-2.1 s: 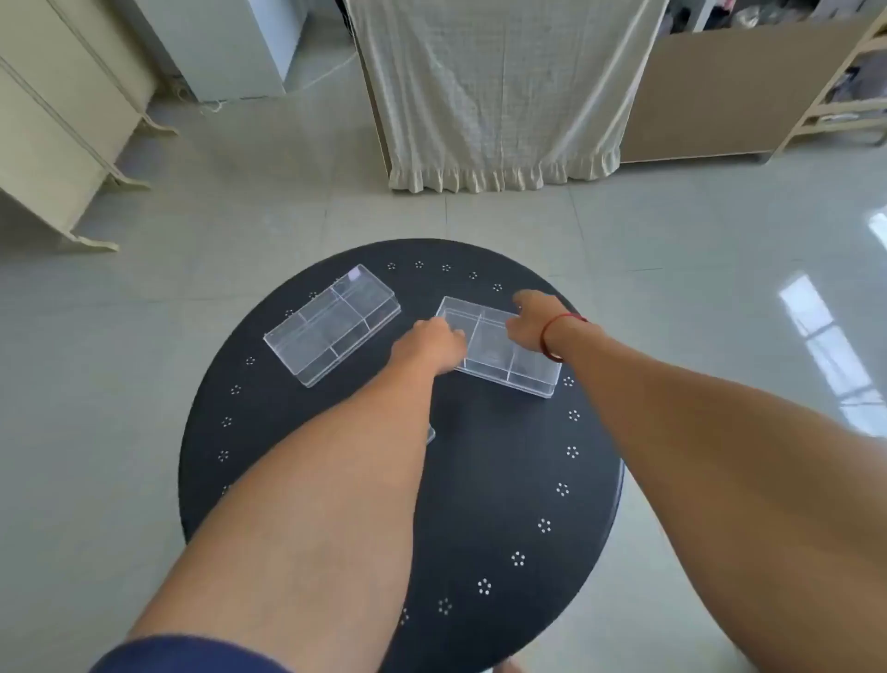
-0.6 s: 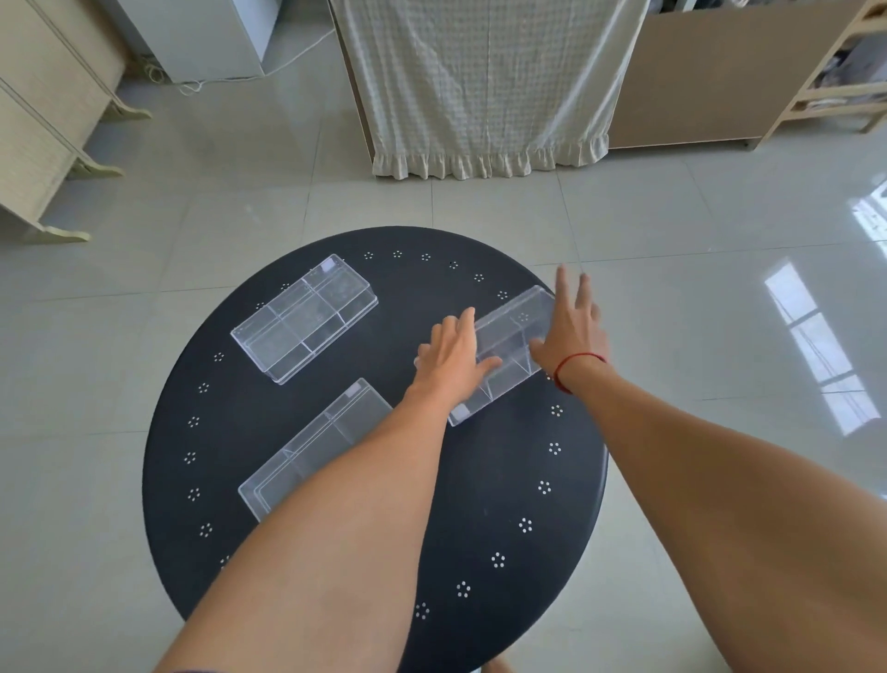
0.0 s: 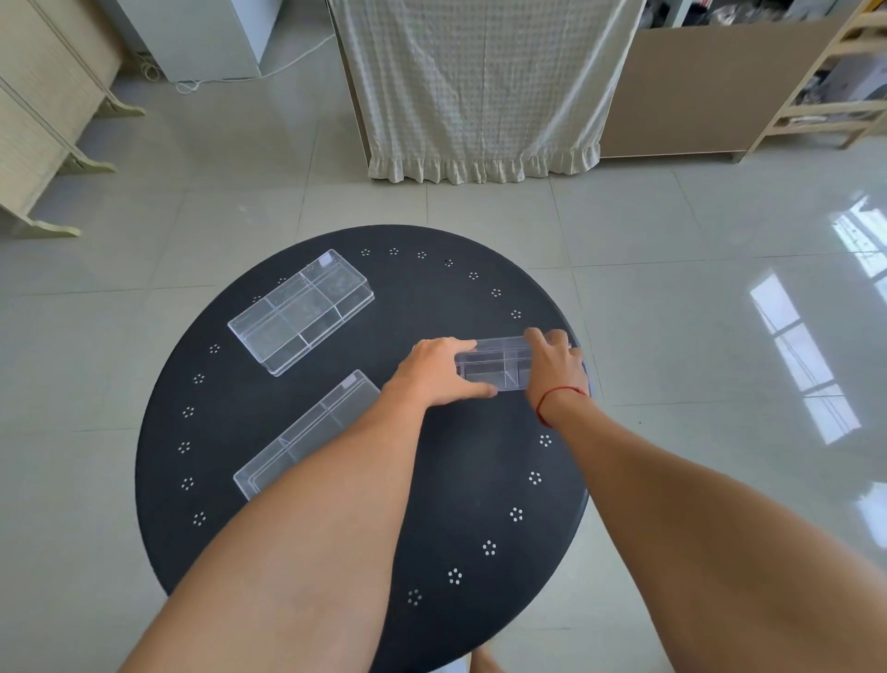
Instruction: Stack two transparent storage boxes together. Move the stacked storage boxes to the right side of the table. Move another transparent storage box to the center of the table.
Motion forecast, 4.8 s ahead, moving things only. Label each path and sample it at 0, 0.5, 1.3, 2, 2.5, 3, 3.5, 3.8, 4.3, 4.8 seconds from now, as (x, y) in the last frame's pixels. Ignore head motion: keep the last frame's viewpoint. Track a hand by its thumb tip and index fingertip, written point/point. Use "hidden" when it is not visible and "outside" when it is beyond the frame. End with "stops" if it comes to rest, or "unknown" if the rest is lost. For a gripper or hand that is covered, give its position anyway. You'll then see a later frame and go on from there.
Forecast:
clear three-compartment storage box: (496, 364) (484, 367) (508, 388) stops
clear three-compartment storage box: (308, 437) (308, 437) (319, 452) (320, 408) (317, 404) (305, 404) (327, 442) (329, 447) (340, 479) (340, 479)
left hand: (494, 388)/(472, 340) (460, 392)/(469, 354) (397, 411)/(377, 383) (291, 392)/(265, 361) (271, 383)/(248, 388) (236, 384)/(239, 397) (290, 460)/(270, 449) (294, 468)/(290, 422) (285, 444)/(271, 401) (279, 331)/(254, 302)
right hand: (542, 385)/(534, 339) (550, 406)/(524, 354) (462, 395)/(461, 363) (356, 392)/(379, 371) (343, 356)/(390, 356) (339, 359)/(377, 355) (368, 447)/(392, 404) (375, 464)/(351, 410) (347, 448)/(347, 396) (319, 326)/(325, 297)

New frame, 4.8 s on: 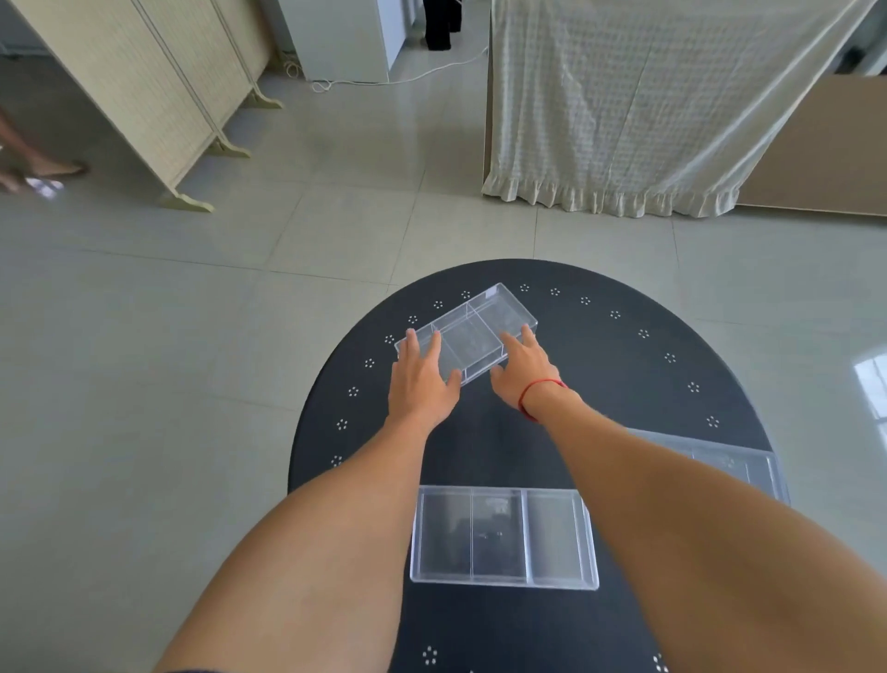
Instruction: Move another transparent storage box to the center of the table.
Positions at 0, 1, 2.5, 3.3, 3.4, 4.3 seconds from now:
clear three-compartment storage box: (466, 337) (472, 381) (489, 389) (482, 341) (482, 332) (480, 287)
left hand: (456, 365)/(431, 329) (458, 361)/(399, 344) (454, 396)/(438, 376) (473, 345)/(460, 311) (472, 334)/(459, 301) (470, 287)/(458, 268)
right hand: (498, 367)/(501, 335) (494, 346)/(534, 353) (532, 397)/(547, 374) (505, 355)/(507, 312) (504, 344)/(507, 304) (491, 296)/(503, 269)

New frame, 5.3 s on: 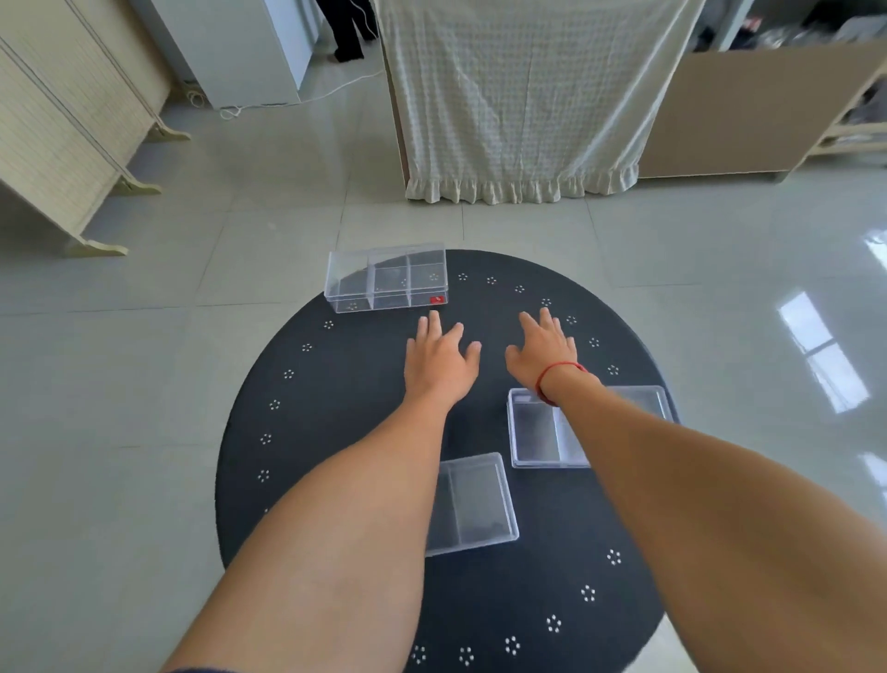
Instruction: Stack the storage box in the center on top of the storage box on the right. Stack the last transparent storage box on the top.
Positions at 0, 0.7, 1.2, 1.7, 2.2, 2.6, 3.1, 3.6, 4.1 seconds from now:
clear three-compartment storage box: (589, 426) (581, 415) (458, 387) (405, 368) (399, 344) (390, 335) (390, 329) stops
left hand: (473, 341)/(456, 321) (571, 425)/(550, 377) (442, 398)/(432, 360) (397, 381)/(380, 342) (387, 355)/(375, 319) (373, 339)/(362, 315) (372, 333)/(362, 310) (373, 330)/(362, 306) (382, 374)/(364, 348)
right hand: (515, 348)/(525, 313) (596, 437)/(616, 387) (468, 401)/(485, 356) (416, 376)/(427, 334) (409, 352)/(418, 314) (403, 344)/(414, 318) (407, 335)/(413, 312) (409, 328)/(414, 305) (420, 380)/(432, 346)

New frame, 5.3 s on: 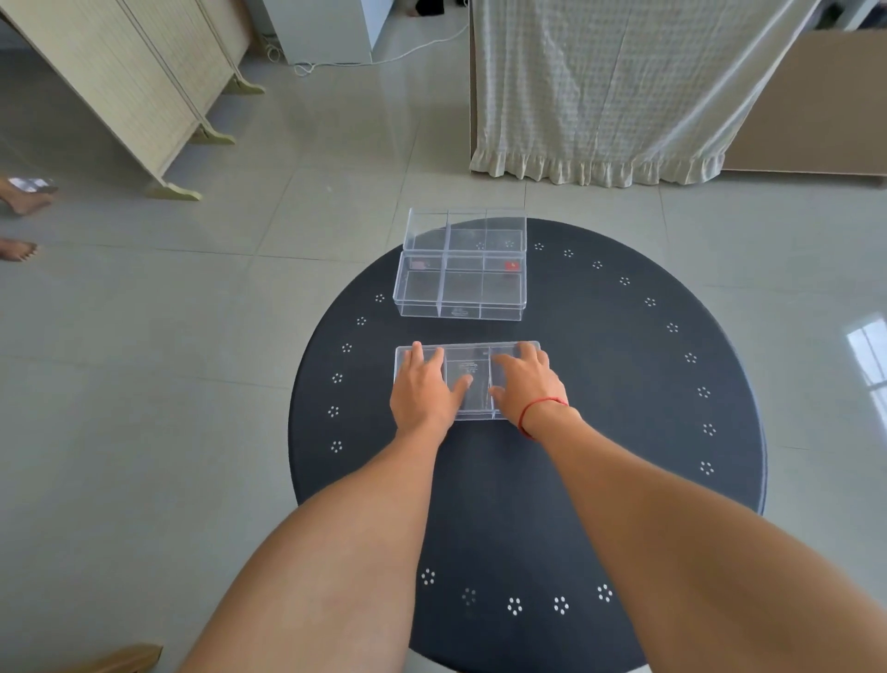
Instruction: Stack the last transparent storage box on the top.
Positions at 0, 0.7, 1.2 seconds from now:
clear three-compartment storage box: (468, 380) (457, 339) (456, 335)
left hand: (467, 371)/(435, 344) (455, 339)/(427, 309) (456, 334)/(427, 304)
right hand: (498, 383)/(495, 350) (476, 353)/(486, 312) (476, 348)/(484, 311)

